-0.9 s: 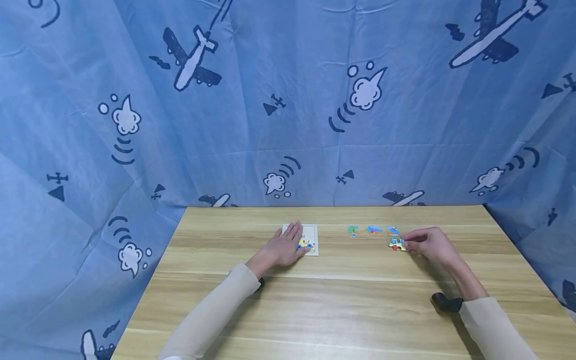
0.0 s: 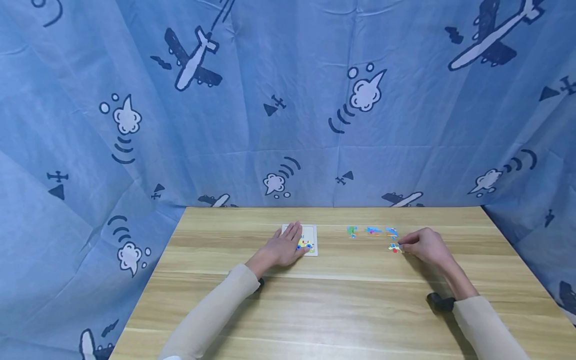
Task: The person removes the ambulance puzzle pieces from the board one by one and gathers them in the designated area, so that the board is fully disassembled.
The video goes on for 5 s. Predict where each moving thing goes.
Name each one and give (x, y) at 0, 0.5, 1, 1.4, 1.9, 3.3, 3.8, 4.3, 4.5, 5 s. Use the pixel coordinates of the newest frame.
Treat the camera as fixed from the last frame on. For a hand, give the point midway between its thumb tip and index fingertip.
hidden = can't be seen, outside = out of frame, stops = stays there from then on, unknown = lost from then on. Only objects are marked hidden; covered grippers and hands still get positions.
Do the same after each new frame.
yellow puzzle piece with blue side window: (301, 241) (301, 241) (301, 241) (301, 241) (301, 241) (298, 240) (298, 239) (301, 234) (307, 233) (335, 230)
right hand: (409, 246) (409, 247) (401, 228) (364, 221) (322, 227) (310, 236) (312, 232) (314, 230) (321, 228) (350, 225)

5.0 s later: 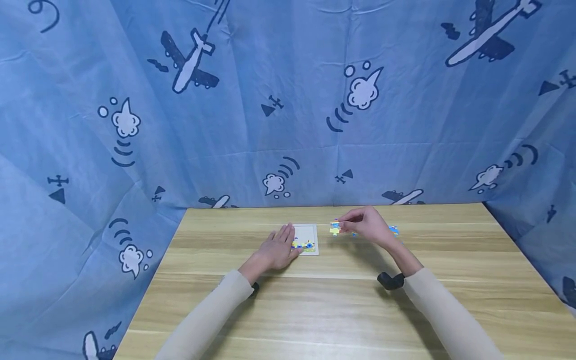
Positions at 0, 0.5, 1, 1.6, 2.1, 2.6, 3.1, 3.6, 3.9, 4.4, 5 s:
yellow puzzle piece with blue side window: (335, 229) (359, 232) (374, 239) (377, 243) stops
right hand: (349, 223) (374, 228) (388, 234) (390, 241) (389, 242) (389, 242) (385, 233) (351, 222) (327, 227) (305, 234) (302, 238)

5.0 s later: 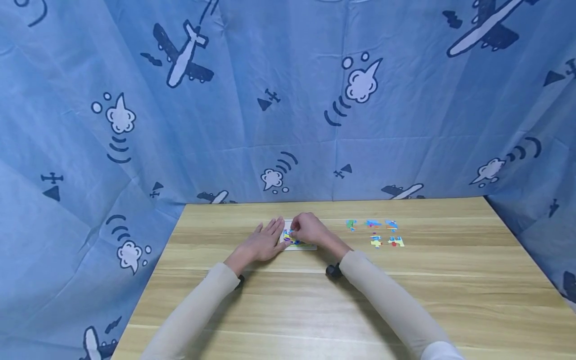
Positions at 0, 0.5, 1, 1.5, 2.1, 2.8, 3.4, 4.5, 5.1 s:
puzzle piece with blue ambulance windshield: (287, 233) (288, 233) (288, 233) (287, 233) (298, 224) (317, 221) (344, 231) (355, 239) (354, 240)
right hand: (301, 234) (301, 234) (303, 231) (302, 231) (312, 221) (331, 218) (359, 227) (368, 236) (369, 236)

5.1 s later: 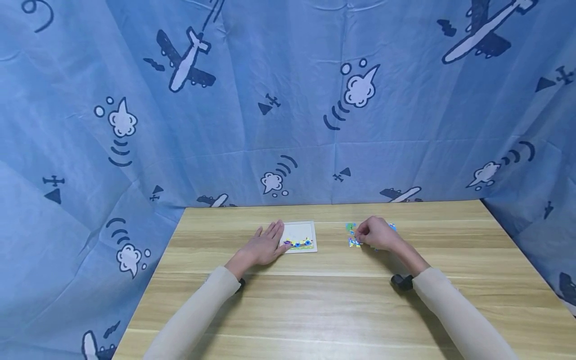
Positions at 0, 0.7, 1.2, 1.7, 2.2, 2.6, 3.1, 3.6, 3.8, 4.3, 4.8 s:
yellow corner puzzle piece with blue wheel: (308, 243) (308, 243) (308, 243) (308, 243) (309, 244) (308, 243) (308, 243) (308, 242) (308, 242) (324, 236) (359, 236)
right hand: (368, 239) (351, 231) (325, 238) (317, 243) (317, 243) (317, 243) (317, 244) (319, 240) (320, 239) (337, 235) (374, 236)

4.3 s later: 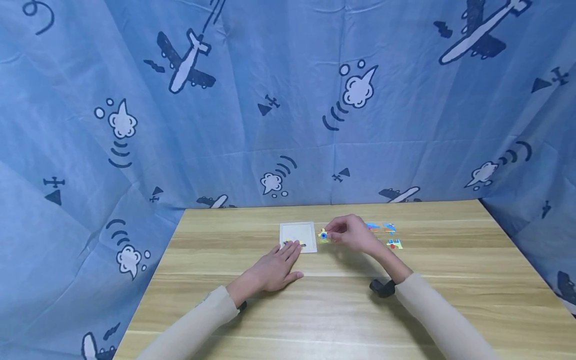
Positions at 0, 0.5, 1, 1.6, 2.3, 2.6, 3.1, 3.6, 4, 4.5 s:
yellow corner puzzle piece with blue wheel: (324, 236) (359, 236) (392, 251) (402, 260) stops
right hand: (337, 235) (373, 235) (405, 251) (415, 260) (414, 260) (414, 260) (409, 247) (359, 229) (322, 231) (309, 243)

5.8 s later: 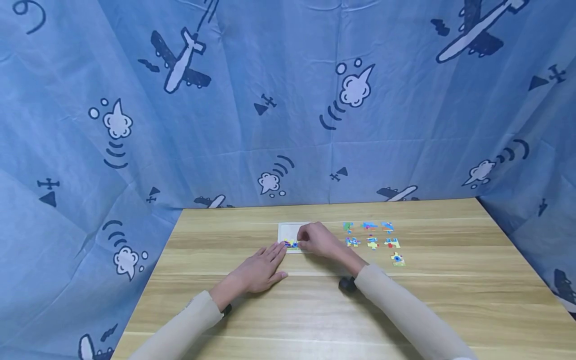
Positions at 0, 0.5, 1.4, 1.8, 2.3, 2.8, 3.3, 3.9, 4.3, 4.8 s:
yellow and blue puzzle piece with green straight edge: (294, 245) (300, 239) (328, 233) (352, 236) (373, 254) (376, 258) stops
right hand: (309, 243) (313, 235) (343, 230) (367, 235) (387, 250) (390, 256) (390, 257) (390, 258) (384, 251) (341, 235)

